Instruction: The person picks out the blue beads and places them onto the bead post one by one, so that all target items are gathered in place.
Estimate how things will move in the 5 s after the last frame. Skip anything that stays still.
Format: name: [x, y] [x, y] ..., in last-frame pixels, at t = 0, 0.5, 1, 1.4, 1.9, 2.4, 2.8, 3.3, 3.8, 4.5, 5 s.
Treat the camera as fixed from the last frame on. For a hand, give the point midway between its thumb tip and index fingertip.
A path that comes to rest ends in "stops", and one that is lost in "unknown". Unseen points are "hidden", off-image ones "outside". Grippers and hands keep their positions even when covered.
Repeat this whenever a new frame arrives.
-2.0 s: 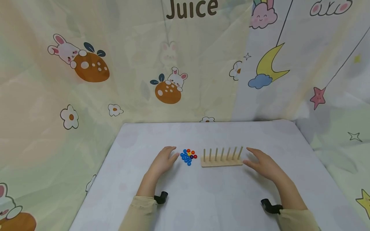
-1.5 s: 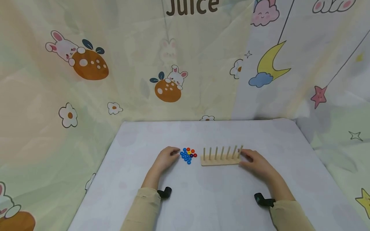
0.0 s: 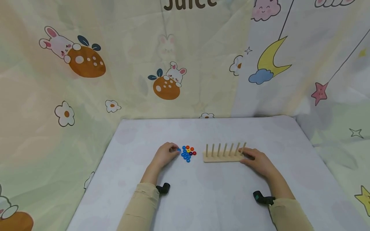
blue bead: [179, 150] [182, 143] [194, 139] [203, 141] [207, 144] [207, 150] [206, 153] stops
left hand: [180, 151] [183, 145] [195, 141] [205, 144] [209, 146] [208, 150] [208, 154] [207, 156] [206, 157] [200, 153] [182, 150]

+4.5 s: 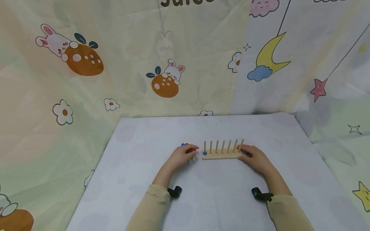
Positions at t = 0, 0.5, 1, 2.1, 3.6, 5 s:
blue bead: [181, 152] [181, 152] [181, 152] [182, 151] [195, 137] [206, 144]
left hand: [199, 151] [181, 148] [181, 150] [181, 151] [196, 139] [207, 145]

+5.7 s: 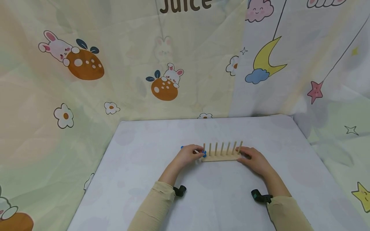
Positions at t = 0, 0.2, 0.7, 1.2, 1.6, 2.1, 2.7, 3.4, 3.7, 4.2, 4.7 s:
left hand: [206, 153] [206, 154] [205, 154] [197, 151] [186, 151] [181, 154] stops

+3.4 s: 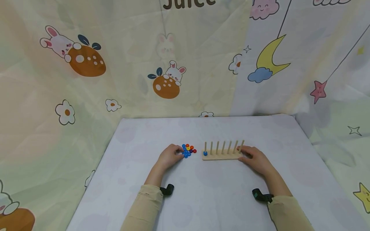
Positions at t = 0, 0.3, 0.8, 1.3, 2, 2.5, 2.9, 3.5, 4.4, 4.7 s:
blue bead: [184, 154] [184, 153] [183, 152] [183, 149] [186, 143] [192, 140] [200, 138] [205, 141] [206, 146] [206, 149]
left hand: [185, 155] [184, 154] [184, 153] [184, 152] [187, 145] [194, 141] [202, 140] [207, 142] [208, 147] [208, 149]

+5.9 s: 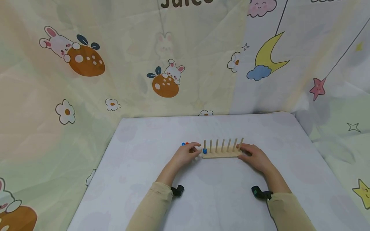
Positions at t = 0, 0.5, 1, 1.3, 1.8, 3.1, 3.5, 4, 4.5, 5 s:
blue bead: [185, 154] [185, 154] [185, 154] [185, 154] [186, 153] [187, 150] [187, 147] [192, 142] [198, 138] [204, 138]
left hand: [202, 150] [188, 148] [184, 152] [185, 153] [186, 154] [186, 152] [189, 148] [194, 143] [200, 139] [206, 140]

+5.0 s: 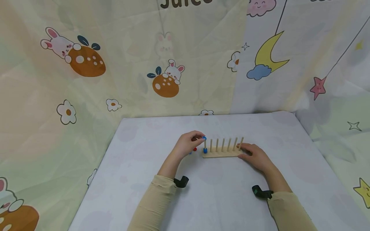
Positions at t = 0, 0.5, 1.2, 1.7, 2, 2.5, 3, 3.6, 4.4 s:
blue bead: [204, 138] [205, 140] [205, 144] [205, 147] stops
left hand: [206, 139] [207, 140] [207, 144] [207, 148] [206, 148] [206, 149] [194, 142] [184, 142] [185, 144]

